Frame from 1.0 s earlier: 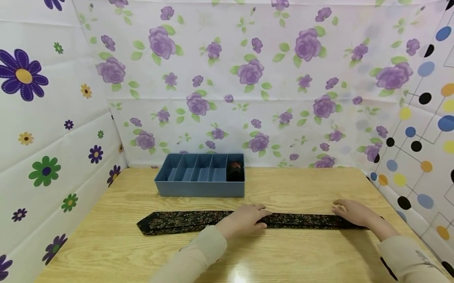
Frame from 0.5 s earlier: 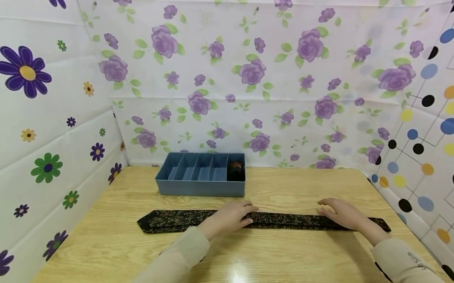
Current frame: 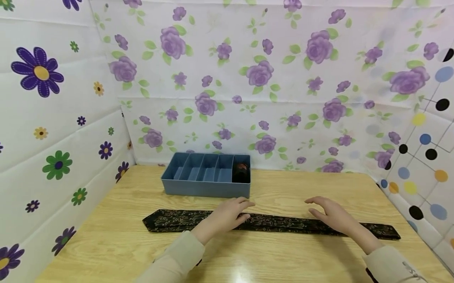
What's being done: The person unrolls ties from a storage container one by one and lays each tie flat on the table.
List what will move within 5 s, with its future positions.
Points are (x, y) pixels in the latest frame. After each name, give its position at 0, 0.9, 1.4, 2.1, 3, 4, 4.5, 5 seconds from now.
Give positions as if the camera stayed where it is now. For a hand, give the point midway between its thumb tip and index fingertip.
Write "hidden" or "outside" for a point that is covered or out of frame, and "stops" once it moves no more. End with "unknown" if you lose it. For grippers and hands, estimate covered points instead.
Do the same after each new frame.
left hand: (250, 209) (236, 183) (230, 166) (220, 160) (215, 170) stops
right hand: (302, 204) (276, 183) (266, 172) (249, 169) (237, 172) (233, 171) (233, 172) (233, 176)

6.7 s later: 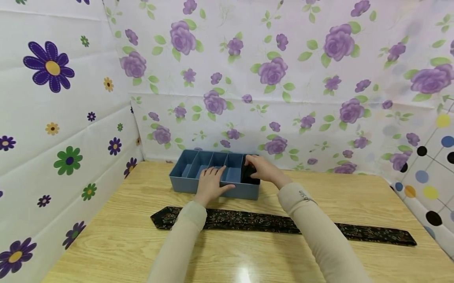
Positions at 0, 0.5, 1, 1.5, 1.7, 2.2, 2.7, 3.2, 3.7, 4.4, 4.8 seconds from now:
black tie with red flowers: (249, 172) (252, 171) (255, 169) (260, 169) (262, 170) (267, 179) (271, 192) (270, 209) (270, 229) (265, 243) (262, 243)
left hand: (227, 175) (228, 175) (228, 175) (229, 174) (229, 174) (230, 178) (234, 184) (240, 199) (248, 222) (259, 229) (258, 230)
right hand: (245, 171) (248, 167) (252, 164) (259, 164) (260, 165) (263, 174) (267, 187) (266, 204) (266, 222) (260, 236) (259, 238)

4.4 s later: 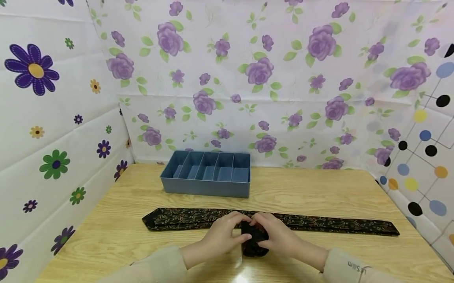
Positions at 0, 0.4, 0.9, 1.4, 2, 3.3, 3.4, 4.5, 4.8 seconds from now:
left hand: (249, 226) (248, 227) (245, 230) (242, 235) (240, 242) (245, 246) (245, 246) (244, 245) (239, 245)
right hand: (250, 233) (249, 234) (250, 236) (249, 235) (250, 237) (258, 240) stops

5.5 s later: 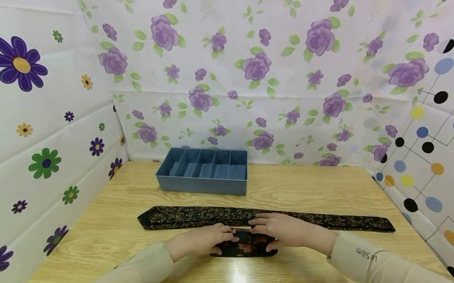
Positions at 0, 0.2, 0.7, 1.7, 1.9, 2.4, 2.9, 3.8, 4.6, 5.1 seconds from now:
left hand: (229, 245) (227, 246) (221, 247) (239, 246) (239, 247) (238, 248) (238, 248) (229, 247) (225, 248) (225, 249)

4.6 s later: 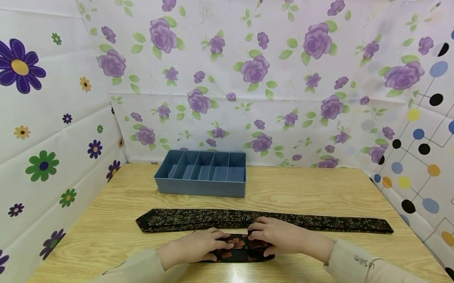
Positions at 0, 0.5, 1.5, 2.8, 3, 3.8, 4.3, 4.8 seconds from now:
left hand: (224, 251) (224, 251) (219, 252) (208, 251) (206, 251) (228, 253) (236, 256) (235, 257)
right hand: (252, 246) (256, 247) (255, 246) (261, 246) (261, 247) stops

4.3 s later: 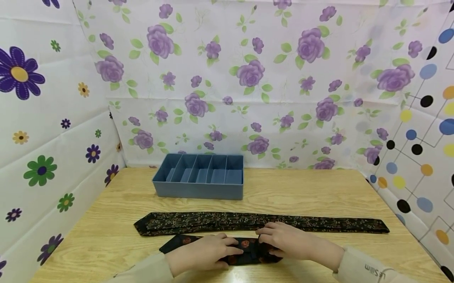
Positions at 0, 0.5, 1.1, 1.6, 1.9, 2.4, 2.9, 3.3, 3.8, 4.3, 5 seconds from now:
black tie with red flowers: (237, 255) (239, 255) (240, 255) (241, 255) (242, 254) (244, 252) (245, 252) (246, 251) (244, 251) (240, 251) (237, 251)
left hand: (234, 258) (234, 259) (234, 259) (234, 259) (234, 258) (234, 257) (234, 257) (233, 257) (229, 256) (223, 258) (218, 258)
right hand: (260, 246) (262, 246) (265, 247) (269, 247) (271, 246) (275, 246) (278, 246) (282, 246) (285, 246) (285, 249) (285, 250)

